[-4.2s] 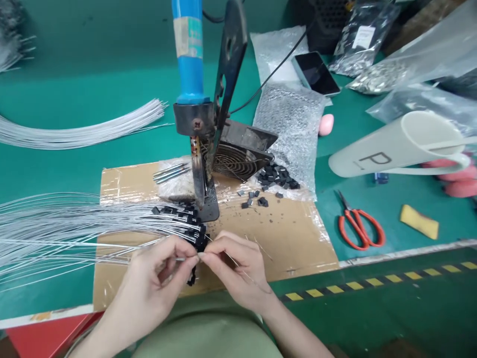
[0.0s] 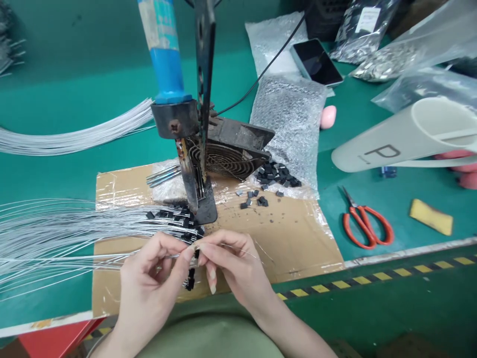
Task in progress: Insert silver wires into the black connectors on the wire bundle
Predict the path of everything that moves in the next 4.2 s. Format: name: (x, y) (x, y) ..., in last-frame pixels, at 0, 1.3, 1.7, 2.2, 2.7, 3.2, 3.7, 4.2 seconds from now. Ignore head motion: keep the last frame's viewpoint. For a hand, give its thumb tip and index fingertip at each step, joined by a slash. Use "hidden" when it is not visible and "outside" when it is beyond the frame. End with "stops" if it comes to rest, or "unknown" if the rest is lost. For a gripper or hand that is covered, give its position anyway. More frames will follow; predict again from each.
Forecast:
right hand: (202, 246)/(196, 252) (205, 244)/(202, 253) (205, 242)/(203, 251) (205, 241)/(202, 250) (202, 243)/(195, 242) (202, 242)/(197, 247) stops

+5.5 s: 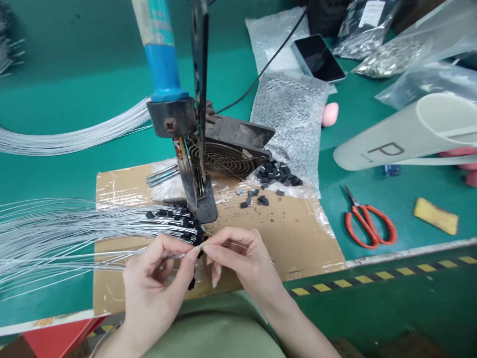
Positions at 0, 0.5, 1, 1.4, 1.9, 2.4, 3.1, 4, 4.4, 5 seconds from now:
thin silver solder wire: (246, 248) (246, 249) (245, 248) (239, 254) (276, 242) (271, 251) (267, 253) (243, 260) (243, 260) (249, 260)
small black connector: (244, 204) (244, 204) (244, 204) (244, 204) (244, 204) (244, 204) (231, 225) (195, 238) (195, 238) (191, 228)
left hand: (191, 251)/(189, 257) (190, 251)/(187, 257) (190, 250)/(189, 255) (189, 248)/(188, 256) (187, 242)/(188, 245) (190, 243)/(190, 246) (186, 243)/(184, 250) (195, 246)/(192, 253) (196, 245)/(193, 255) (191, 234)/(189, 242)
right hand: (204, 249)/(207, 255) (205, 247)/(206, 255) (206, 246)/(205, 252) (206, 244)/(203, 250) (243, 213)/(241, 205) (237, 208)/(242, 205) (232, 218)/(228, 224) (202, 241)/(194, 238) (202, 240)/(193, 236) (236, 236)/(234, 250)

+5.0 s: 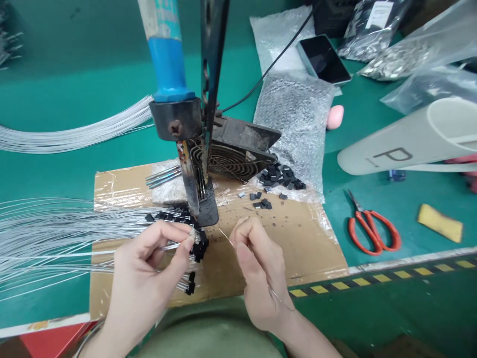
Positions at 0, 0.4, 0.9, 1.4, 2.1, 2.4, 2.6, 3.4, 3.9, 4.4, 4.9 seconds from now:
small bunch of white wires: (89, 254) (89, 248) (93, 238) (94, 237) (93, 236) (93, 236) (93, 237) (90, 238) stops
thin silver solder wire: (252, 266) (240, 268) (240, 256) (239, 255) (239, 257) (239, 257) (238, 257) (237, 257) (238, 260) stops
small black connector: (192, 234) (193, 225) (194, 219) (194, 218) (194, 219) stops
left hand: (192, 238)/(190, 247) (191, 234)/(186, 239) (189, 223)/(187, 229) (189, 221)/(187, 228) (187, 224)/(189, 228) stops
right hand: (238, 241)/(236, 256) (215, 247)/(222, 260) (213, 237)/(221, 248) (212, 237)/(221, 248) (212, 239)/(220, 250) (211, 239)/(221, 250) (211, 238)/(220, 249) (211, 238)/(219, 250) (210, 237)/(217, 249) stops

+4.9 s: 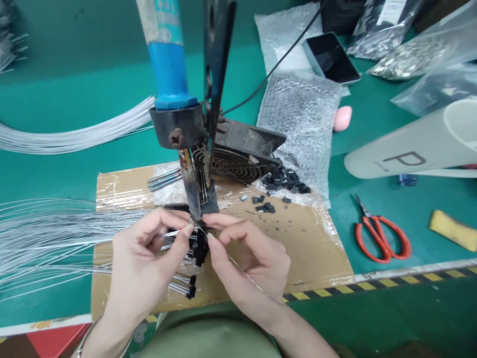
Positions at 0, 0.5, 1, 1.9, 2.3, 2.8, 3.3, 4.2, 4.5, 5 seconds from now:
small bunch of white wires: (89, 243) (87, 244) (87, 244) (86, 244) (85, 244) (86, 244) (85, 244) (78, 253) stops
thin silver solder wire: (240, 268) (241, 271) (240, 271) (238, 273) (238, 273) (238, 272) (238, 272) (288, 234) (264, 244) (270, 247)
small black connector: (197, 228) (196, 228) (196, 228) (197, 228) (196, 229) (197, 229) (197, 229) (184, 234) stops
left hand: (190, 229)/(190, 233) (190, 229)/(191, 234) (191, 230)/(192, 234) (191, 229)/(193, 236) (192, 230)/(193, 236) (191, 230)/(192, 236) (192, 230)/(192, 238) (185, 240)/(183, 248) (187, 239)/(185, 247) (181, 240)/(184, 244)
right hand: (211, 240)/(216, 252) (210, 240)/(214, 251) (209, 241)/(213, 251) (209, 240)/(211, 250) (209, 239)/(211, 248) (210, 239)/(210, 247) (209, 239)/(208, 245) (298, 227)/(265, 219) (264, 233)/(255, 233) (261, 227)/(248, 229)

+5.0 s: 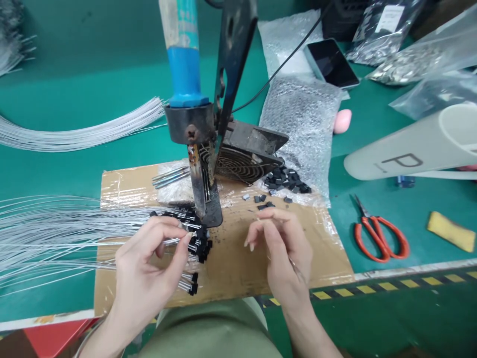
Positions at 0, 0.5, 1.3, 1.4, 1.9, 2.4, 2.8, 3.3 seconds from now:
small bunch of white wires: (88, 244) (94, 251) (96, 250) (96, 250) (96, 250) (96, 249) (65, 242) (20, 226)
thin silver solder wire: (272, 244) (250, 273) (251, 261) (250, 261) (250, 262) (252, 264) (307, 235) (318, 234)
small black connector: (189, 233) (199, 237) (202, 236) (202, 236) (201, 236) (203, 238) (170, 230) (133, 210)
left hand: (184, 237)/(187, 240) (188, 246)/(196, 251) (189, 244)/(199, 251) (190, 244)/(199, 251) (191, 246)/(199, 252) (194, 245)/(200, 251) (176, 243)/(186, 241) (147, 222)/(151, 219)
right hand: (263, 224)/(250, 227) (207, 243)/(199, 237) (207, 242)/(203, 240) (207, 242)/(203, 240) (207, 240)/(203, 240) (214, 238)/(203, 239) (320, 214)/(285, 214) (331, 214)/(298, 217)

